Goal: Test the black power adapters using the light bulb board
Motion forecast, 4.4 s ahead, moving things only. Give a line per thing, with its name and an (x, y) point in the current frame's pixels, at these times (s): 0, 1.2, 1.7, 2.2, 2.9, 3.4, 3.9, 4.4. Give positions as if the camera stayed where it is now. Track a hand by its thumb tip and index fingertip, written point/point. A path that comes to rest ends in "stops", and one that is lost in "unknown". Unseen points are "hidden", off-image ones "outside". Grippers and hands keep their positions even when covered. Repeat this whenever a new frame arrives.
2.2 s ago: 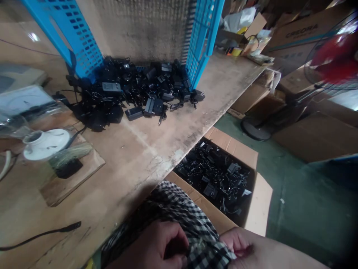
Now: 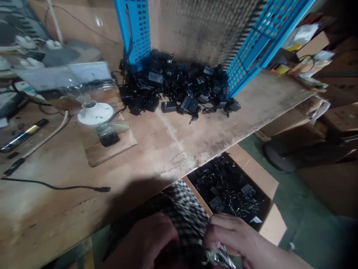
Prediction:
small clear plastic bag of connectors: (217, 256) (215, 254) (216, 258) (225, 267) (214, 248) (231, 255) (226, 245) (223, 243)
left hand: (180, 265)/(181, 249) (193, 264)/outside unknown
right hand: (212, 267)/(208, 257) (199, 224)/(210, 234) (199, 253)/outside outside (211, 261)/(207, 256) (214, 249)/(220, 262) (218, 262)/(223, 250) (209, 248)/(216, 245)

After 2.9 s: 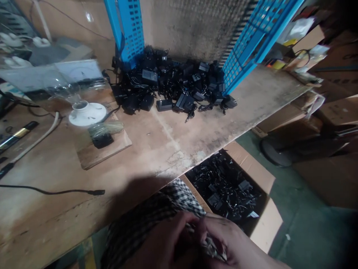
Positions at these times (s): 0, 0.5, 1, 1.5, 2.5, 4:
small clear plastic bag of connectors: (210, 248) (227, 254) (222, 244) (220, 241) (224, 256) outside
left hand: (195, 259)/(201, 232) (204, 248)/(204, 248) (220, 266)/(215, 253) (209, 258)/(206, 243) (199, 255)/(201, 261) outside
right hand: (207, 261)/(203, 257) (210, 248)/(216, 261) (214, 261)/(219, 249) (205, 248)/(212, 245) (228, 251)/(233, 252) outside

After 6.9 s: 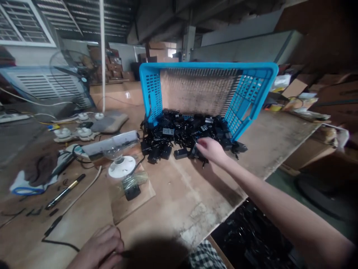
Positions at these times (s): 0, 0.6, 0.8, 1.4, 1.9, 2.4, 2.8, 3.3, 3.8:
black power adapter with bundled cord: (181, 154) (180, 156) (155, 169) (153, 173) stops
black test cable with socket end: (72, 246) (94, 234) (96, 238) (106, 235) (105, 236) (104, 236) (107, 236) (126, 235) (126, 235)
left hand: (124, 247)/(124, 254) (129, 235)/(135, 221) (135, 229)/(136, 215) (139, 224)/(139, 214) (139, 225)/(139, 216) (139, 227)/(139, 216) (141, 224)/(141, 212) outside outside
right hand: (196, 148)/(198, 148) (191, 149)/(194, 150) (187, 184)/(182, 175) outside outside outside outside outside outside

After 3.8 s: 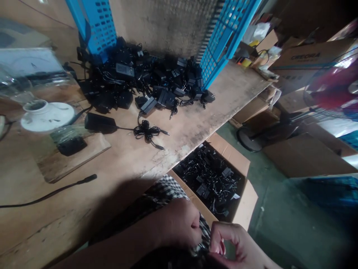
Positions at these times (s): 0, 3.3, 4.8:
small clear plastic bag of connectors: (206, 253) (186, 251) (185, 254)
left hand: (194, 235)/(191, 237) (42, 172)/(52, 166) (43, 173)/(53, 167)
right hand: (208, 253)/(215, 257) outside/(166, 260) outside

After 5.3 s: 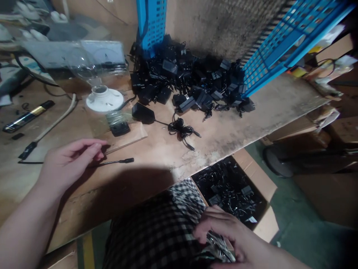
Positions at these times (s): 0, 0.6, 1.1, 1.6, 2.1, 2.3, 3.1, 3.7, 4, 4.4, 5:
small clear plastic bag of connectors: (218, 248) (218, 249) (220, 251) (219, 254) (213, 248) (213, 248) (214, 248) (224, 254) (225, 258) (225, 266) (217, 248)
right hand: outside/(197, 253) (214, 268)/(196, 258) outside/(194, 246) (209, 256)/(201, 256) (204, 253)/(194, 233) (208, 248)/(202, 244) (219, 251)/(216, 249) (220, 252)/(214, 243) (219, 254)/(219, 254) (220, 267)/(217, 265) (217, 247)/(213, 242)

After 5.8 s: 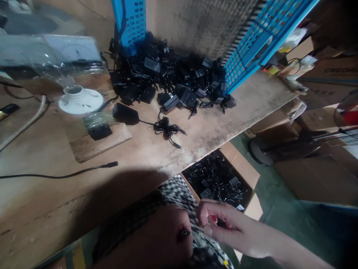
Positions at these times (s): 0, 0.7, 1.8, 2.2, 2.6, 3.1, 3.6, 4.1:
small clear plastic bag of connectors: (211, 247) (205, 246) (210, 249) (212, 246) (214, 250) (207, 243) (211, 247) (217, 252)
right hand: (203, 227)/(207, 234) (205, 248)/(207, 243) (201, 235)/(203, 240) (207, 222)/(208, 226) (207, 242)/(210, 251) (213, 260)/(201, 249) (210, 258)/(206, 251) (206, 255)/(204, 256)

